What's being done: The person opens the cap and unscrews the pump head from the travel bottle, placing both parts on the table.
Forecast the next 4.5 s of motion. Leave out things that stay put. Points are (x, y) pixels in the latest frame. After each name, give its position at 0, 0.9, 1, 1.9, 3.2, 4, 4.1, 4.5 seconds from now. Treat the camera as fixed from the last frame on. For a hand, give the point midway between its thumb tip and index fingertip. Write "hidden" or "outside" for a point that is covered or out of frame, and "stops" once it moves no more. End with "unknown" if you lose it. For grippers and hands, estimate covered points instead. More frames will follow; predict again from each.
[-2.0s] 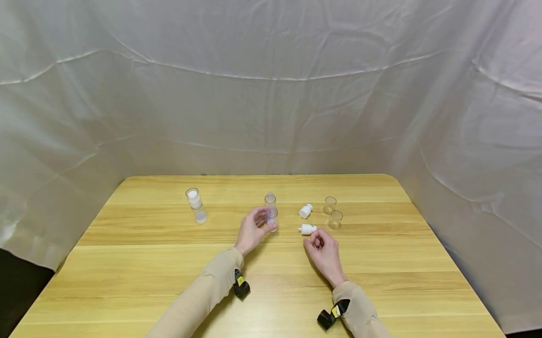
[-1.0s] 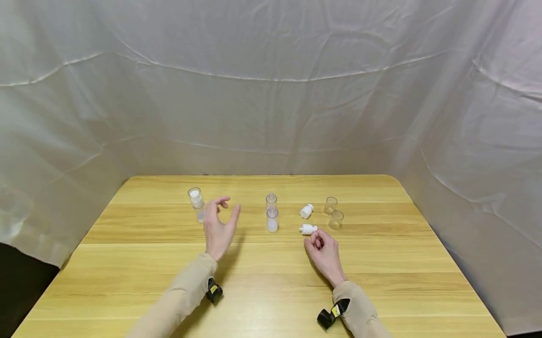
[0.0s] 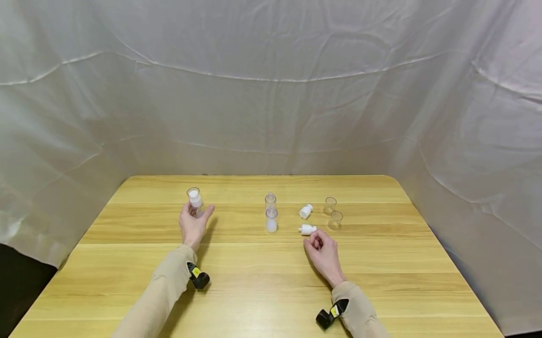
clear plastic travel bottle body: (199, 214) (207, 217) (212, 218) (251, 237) (275, 248) stops
clear plastic cap: (193, 194) (202, 197) (207, 199) (248, 217) (275, 227) (275, 227) (275, 226) (279, 220)
white pump head: (195, 198) (202, 201) (207, 202) (248, 220) (275, 231) stops
left hand: (205, 203) (214, 208) (218, 210) (256, 231) (282, 242) stops
right hand: (309, 243) (307, 239) (307, 239) (304, 234) (274, 229) (273, 229) (274, 229) (276, 223)

